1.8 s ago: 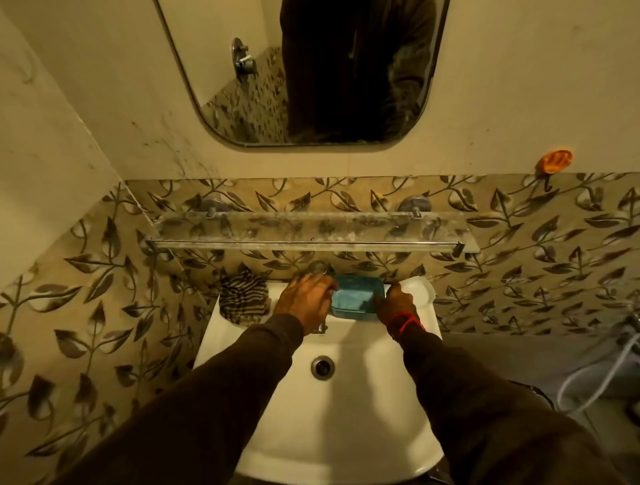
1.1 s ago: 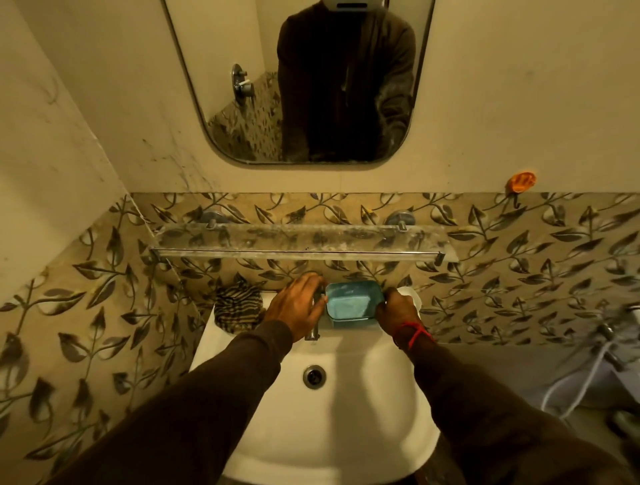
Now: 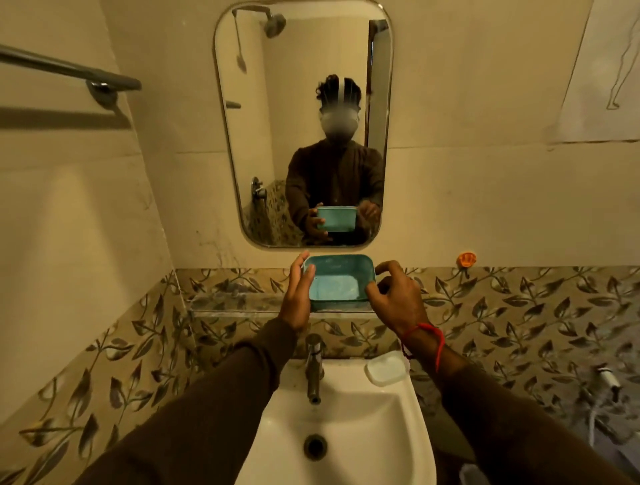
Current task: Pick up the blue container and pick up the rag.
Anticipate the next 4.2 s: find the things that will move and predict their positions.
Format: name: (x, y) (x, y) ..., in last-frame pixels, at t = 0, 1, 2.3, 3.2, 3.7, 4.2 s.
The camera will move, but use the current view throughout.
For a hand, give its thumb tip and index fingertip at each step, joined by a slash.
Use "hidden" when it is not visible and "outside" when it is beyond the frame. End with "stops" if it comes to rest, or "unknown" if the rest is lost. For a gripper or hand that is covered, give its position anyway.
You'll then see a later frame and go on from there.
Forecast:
blue plastic container: (339, 280) (273, 274) (193, 305) (182, 315) (197, 299) (226, 288)
checkered rag: (248, 371) (248, 371) (240, 374) (244, 377) (244, 362) (268, 345)
left hand: (313, 265)/(311, 252) (241, 262)/(251, 256) (156, 301)/(167, 292) (142, 309)/(153, 302) (159, 296)/(171, 287) (190, 276)/(197, 266)
right hand: (368, 282)/(375, 273) (326, 274)/(324, 280) (245, 365)/(249, 355) (243, 364)/(258, 353) (244, 343)/(244, 340) (283, 319)/(275, 315)

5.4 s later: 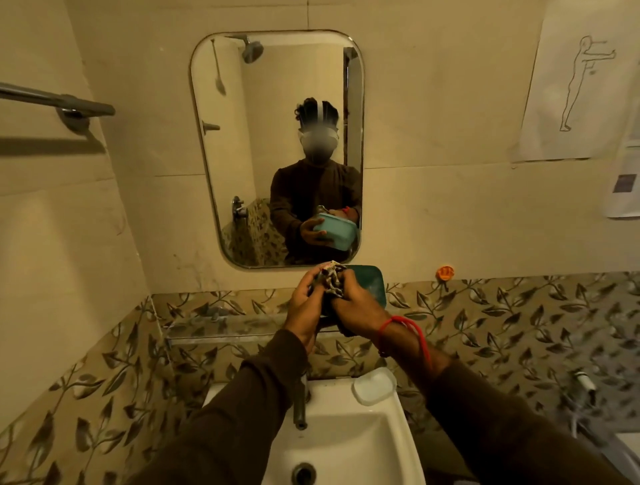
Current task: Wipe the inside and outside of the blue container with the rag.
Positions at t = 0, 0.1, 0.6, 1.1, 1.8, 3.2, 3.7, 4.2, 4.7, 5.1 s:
blue plastic container: (358, 290) (357, 290) (340, 305) (338, 305) (341, 320) (346, 313) (333, 316) (328, 289) (332, 302) (335, 302)
checkered rag: (333, 283) (329, 283) (338, 324) (341, 312) (321, 335) (329, 343) (314, 335) (328, 308) (320, 328) (315, 324)
left hand: (325, 279)/(334, 263) (321, 275)/(332, 260) (321, 277)/(332, 282) (322, 276)/(331, 278) (331, 284)/(336, 299) (325, 278)/(360, 311) (322, 297)/(330, 314) (290, 282)/(332, 291) (304, 277)/(349, 291) (310, 281)/(349, 304)
right hand: (332, 297)/(333, 280) (329, 298)/(327, 280) (365, 349)/(340, 316) (359, 327)/(341, 306) (326, 342)/(311, 325) (322, 365)/(316, 326) (318, 356)/(304, 326) (317, 325)/(317, 311) (317, 354)/(313, 322) (313, 348)/(307, 313)

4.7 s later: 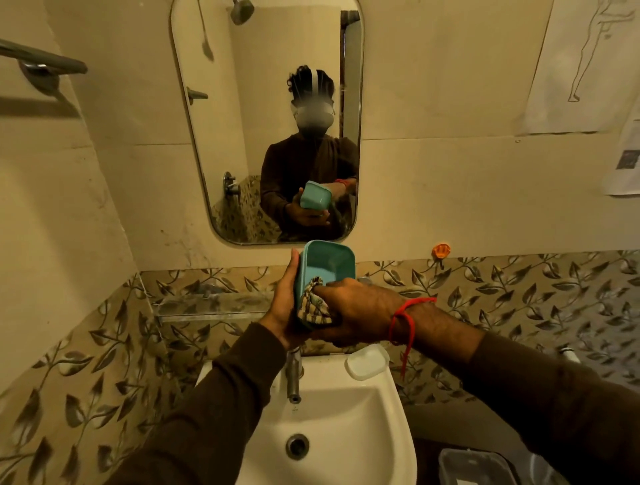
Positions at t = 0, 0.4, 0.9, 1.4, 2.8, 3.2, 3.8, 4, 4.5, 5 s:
blue plastic container: (326, 278) (330, 278) (333, 320) (324, 291) (328, 299) (319, 262) (312, 262) (328, 246) (335, 299) (322, 250)
checkered rag: (314, 304) (308, 300) (326, 364) (307, 298) (316, 330) (302, 266) (313, 297) (318, 269) (329, 337) (317, 258)
left hand: (297, 252)/(344, 267) (303, 257)/(344, 280) (332, 285)/(354, 318) (281, 278)/(305, 270) (316, 255)/(340, 290) (278, 234)/(313, 247) (278, 221)/(326, 243) (299, 230)/(341, 247) (323, 263)/(350, 298) (286, 225)/(325, 231)
right hand: (310, 330)/(307, 298) (307, 324)/(300, 289) (339, 369)/(311, 336) (296, 322)/(292, 295) (317, 347)/(300, 311) (291, 291)/(288, 268) (306, 316)/(300, 285) (309, 289)/(307, 268) (333, 352)/(309, 320) (305, 280)/(299, 255)

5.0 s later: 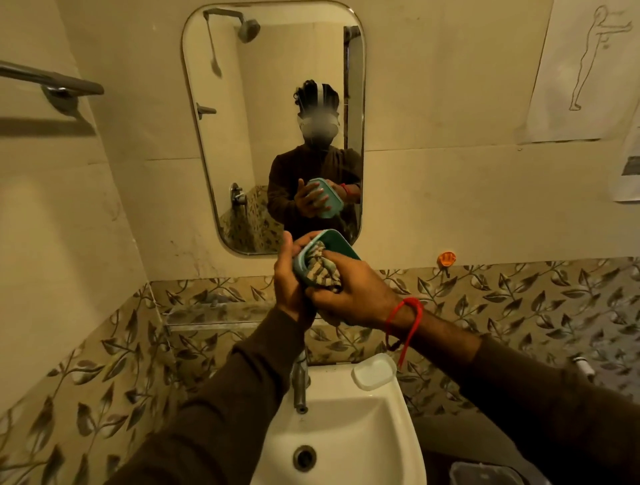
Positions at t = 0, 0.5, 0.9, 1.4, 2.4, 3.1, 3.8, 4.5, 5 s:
blue plastic container: (326, 260) (324, 263) (340, 275) (342, 290) (348, 285) (336, 265) (350, 287) (341, 288) (350, 292)
checkered rag: (321, 268) (329, 288) (328, 316) (343, 271) (351, 273) (329, 279) (342, 303) (332, 258) (338, 281)
left hand: (292, 236)/(329, 241) (293, 224)/(333, 244) (335, 253)/(358, 277) (328, 265)/(361, 278) (329, 259)/(360, 266) (311, 255)/(345, 255) (322, 269)/(354, 270) (316, 271)/(354, 272) (327, 277)/(360, 282)
right hand: (310, 289)/(304, 265) (322, 308)/(314, 287) (324, 334)/(314, 307) (345, 278)/(344, 246) (357, 291)/(338, 267) (335, 289)/(320, 278) (354, 296)/(341, 278) (344, 263)/(325, 237) (362, 299)/(350, 285)

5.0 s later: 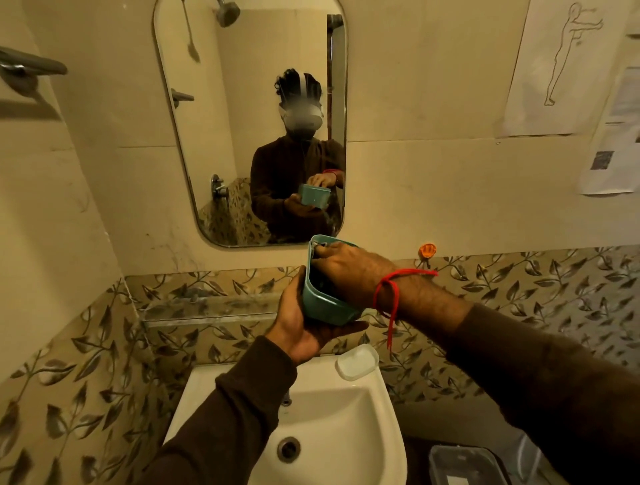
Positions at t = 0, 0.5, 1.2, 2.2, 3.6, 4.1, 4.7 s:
blue plastic container: (332, 284) (338, 295) (333, 291) (288, 269) (306, 280) (300, 260) (303, 266)
checkered rag: (321, 273) (338, 292) (336, 257) (336, 250) (342, 274) (352, 234) (335, 246)
left hand: (309, 269)/(343, 273) (312, 272)/(345, 278) (315, 268)/(345, 276) (264, 257)/(308, 260) (269, 224)/(281, 268) (243, 222)/(298, 229) (274, 224)/(302, 240)
right hand: (345, 291)/(333, 278) (349, 291)/(323, 291) (339, 298)/(326, 263) (351, 237)/(332, 215) (339, 227)/(329, 247) (363, 193)/(338, 207) (351, 188)/(336, 202)

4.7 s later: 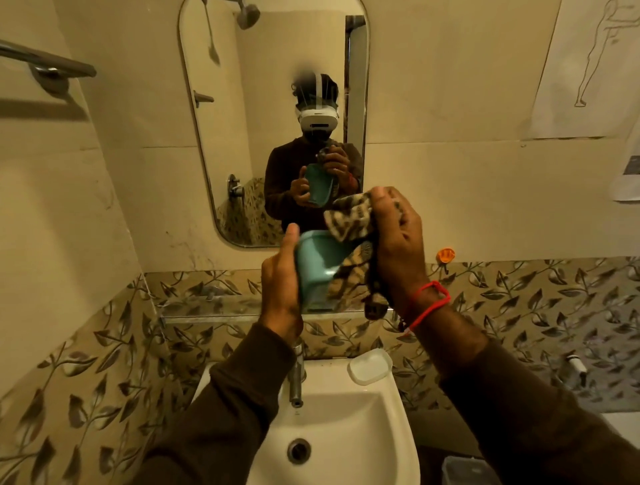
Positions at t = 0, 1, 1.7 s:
blue plastic container: (322, 269) (301, 292) (318, 297)
checkered rag: (356, 250) (347, 275) (330, 300)
left hand: (294, 226)/(321, 243) (288, 267)/(316, 269) (296, 267)/(330, 273)
right hand: (374, 191)/(357, 205) (352, 215)/(329, 234) (318, 266)/(335, 256)

